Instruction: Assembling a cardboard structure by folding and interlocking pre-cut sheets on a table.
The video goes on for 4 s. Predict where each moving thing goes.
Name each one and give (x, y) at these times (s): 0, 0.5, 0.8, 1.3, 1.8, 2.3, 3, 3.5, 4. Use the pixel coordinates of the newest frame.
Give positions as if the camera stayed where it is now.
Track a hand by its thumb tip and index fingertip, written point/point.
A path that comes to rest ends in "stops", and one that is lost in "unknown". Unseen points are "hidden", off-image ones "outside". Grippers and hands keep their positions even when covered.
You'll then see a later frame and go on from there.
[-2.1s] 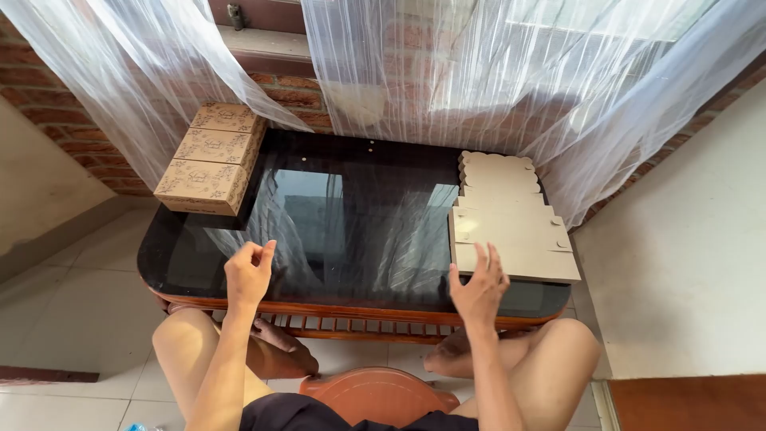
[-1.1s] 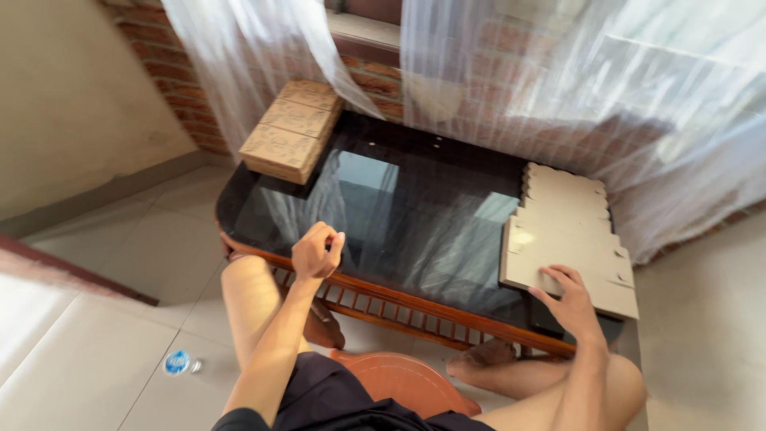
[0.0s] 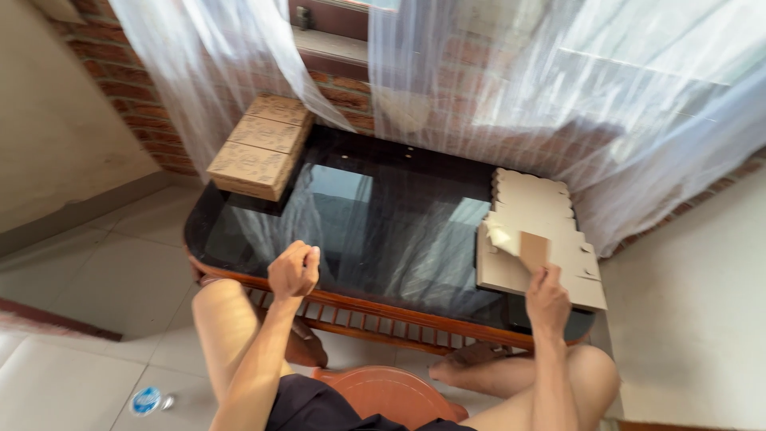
flat die-cut cardboard box sheet: (533, 235) (540, 227) (550, 226) (550, 231) (529, 226) (475, 227) (397, 223) (397, 221) (397, 230)
left hand: (315, 248)/(307, 269) (312, 243)/(309, 267) (309, 236)/(305, 259) (329, 237)/(320, 258) (330, 237)/(321, 259) (344, 237)/(338, 251) (363, 278)/(364, 252) (364, 269)/(360, 258) (356, 249)/(347, 259)
right hand: (542, 272)/(543, 275) (551, 276)/(546, 281) (563, 273)/(570, 269) (520, 274)/(537, 260) (514, 269)/(514, 251) (449, 271)/(448, 268) (396, 292)/(389, 271) (415, 293)/(432, 260) (444, 270)/(448, 271)

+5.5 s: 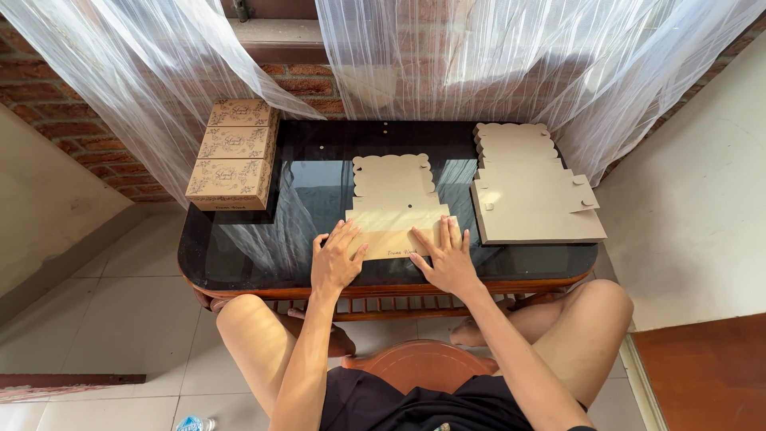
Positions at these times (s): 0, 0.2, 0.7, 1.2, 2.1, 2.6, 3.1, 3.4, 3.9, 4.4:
flat die-cut cardboard box sheet: (396, 213) (398, 214) (400, 213) (399, 213) (399, 213) (401, 217) (401, 225) (399, 232) stops
left hand: (367, 245)/(360, 230) (366, 246)/(361, 231) (422, 247)/(418, 225) (378, 252)/(369, 217) (376, 261)/(352, 232) (377, 263)/(354, 240) (366, 246)/(361, 247) (357, 245)/(343, 244) (377, 253)/(360, 237) (372, 252)/(358, 236)
right hand: (409, 256)/(412, 228) (413, 251)/(420, 225) (426, 244)/(437, 222) (424, 243)/(437, 222) (425, 260)/(436, 223) (450, 243)/(445, 230) (456, 227)/(460, 233) (453, 231)/(459, 223) (408, 243)/(403, 234) (391, 254)/(394, 228)

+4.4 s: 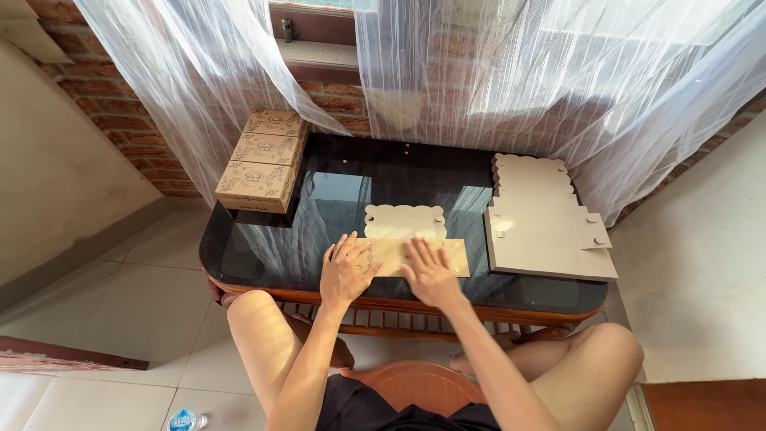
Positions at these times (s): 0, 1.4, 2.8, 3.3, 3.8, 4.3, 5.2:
left hand: (380, 264)/(369, 246) (384, 263)/(380, 241) (344, 234)/(358, 231) (393, 254)/(388, 238) (396, 254)/(390, 239) (395, 253)/(388, 238) (400, 229)/(396, 211)
right hand: (399, 267)/(404, 243) (432, 263)/(439, 240) (427, 288)/(411, 269) (425, 280)/(421, 278) (423, 215)/(428, 189) (441, 199)/(436, 188) (442, 216)/(437, 199)

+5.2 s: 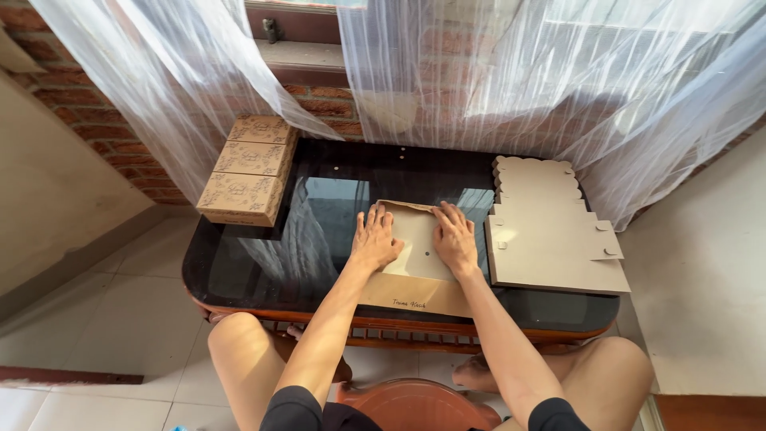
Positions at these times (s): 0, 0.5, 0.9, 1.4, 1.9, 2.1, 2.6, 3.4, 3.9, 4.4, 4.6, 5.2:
flat die-cut cardboard box sheet: (413, 259) (412, 261) (413, 262) (416, 261) (411, 260) (413, 259) (417, 271) (415, 265) (414, 261) (410, 272) stops
left hand: (394, 242)/(389, 223) (425, 228)/(426, 204) (420, 227)/(390, 205) (423, 234)/(428, 208) (398, 237)/(380, 211) (407, 274)/(385, 229) (413, 326)/(398, 259) (416, 286)/(400, 251) (408, 273)/(395, 247) (391, 267)/(380, 264) (385, 260)/(371, 263) (381, 257)/(388, 242)
right hand: (439, 228)/(433, 209) (429, 227)/(432, 211) (431, 227)/(433, 210) (433, 230)/(433, 210) (436, 228)/(441, 208) (431, 226)/(441, 206) (420, 225)/(440, 205) (422, 221)/(438, 194) (427, 218)/(434, 203) (434, 253)/(429, 250) (430, 261)/(425, 257) (405, 254)/(404, 236)

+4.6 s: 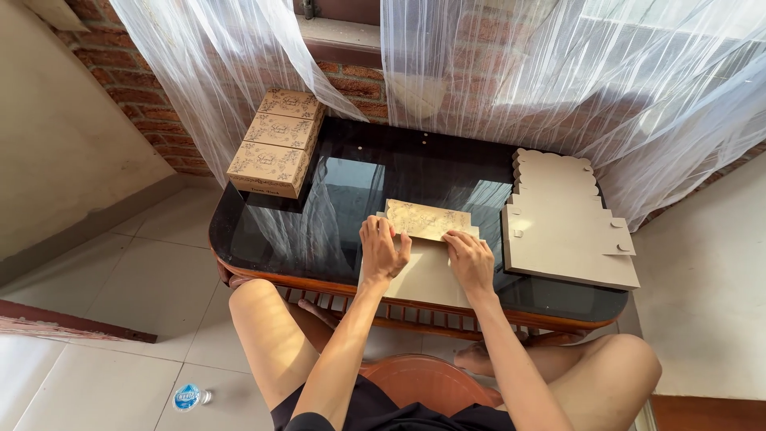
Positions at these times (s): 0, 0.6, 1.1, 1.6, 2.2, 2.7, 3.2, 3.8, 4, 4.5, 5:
flat die-cut cardboard box sheet: (426, 251) (425, 252) (425, 253) (426, 252) (427, 252) (430, 251) (429, 251) (427, 244) (429, 238) (427, 232) (427, 230)
left hand: (405, 237)/(392, 239) (401, 234)/(408, 221) (401, 235)/(407, 220) (407, 235)/(407, 221) (436, 227)/(423, 206) (421, 224)/(401, 203) (428, 247)/(424, 233) (441, 243)/(437, 216) (441, 237)/(433, 213) (439, 209)/(433, 176) (449, 246)/(445, 220)
right hand: (447, 242)/(443, 238) (424, 234)/(424, 217) (431, 230)/(442, 214) (442, 233)/(455, 214) (447, 233)/(455, 214) (448, 233)/(457, 214) (449, 232)/(458, 213) (488, 229)/(486, 212) (478, 232)/(476, 216) (464, 236)/(464, 223) (465, 237)/(467, 224)

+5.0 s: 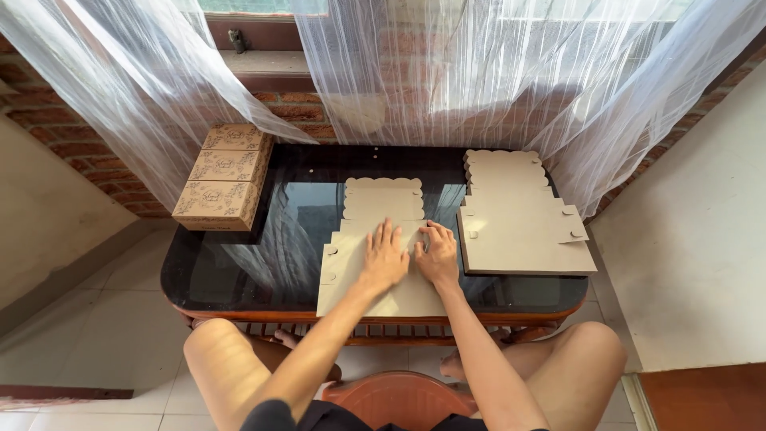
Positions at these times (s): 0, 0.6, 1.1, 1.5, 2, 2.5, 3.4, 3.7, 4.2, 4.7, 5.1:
left hand: (405, 255)/(398, 230) (402, 260)/(391, 235) (398, 258)/(390, 239) (402, 258)/(389, 238) (398, 272)/(398, 247) (404, 275)/(400, 247) (403, 264)/(400, 250) (402, 262)/(400, 250) (403, 256)/(397, 247) (395, 266)/(394, 240) (400, 266)/(395, 240)
right hand: (421, 244)/(421, 231) (436, 273)/(438, 256) (422, 291)/(435, 283) (387, 313)/(396, 287) (403, 307)/(409, 284) (402, 307)/(408, 278) (416, 283)/(444, 273) (419, 275)/(443, 268) (421, 264)/(426, 258) (390, 296)/(399, 279) (396, 265)/(404, 248)

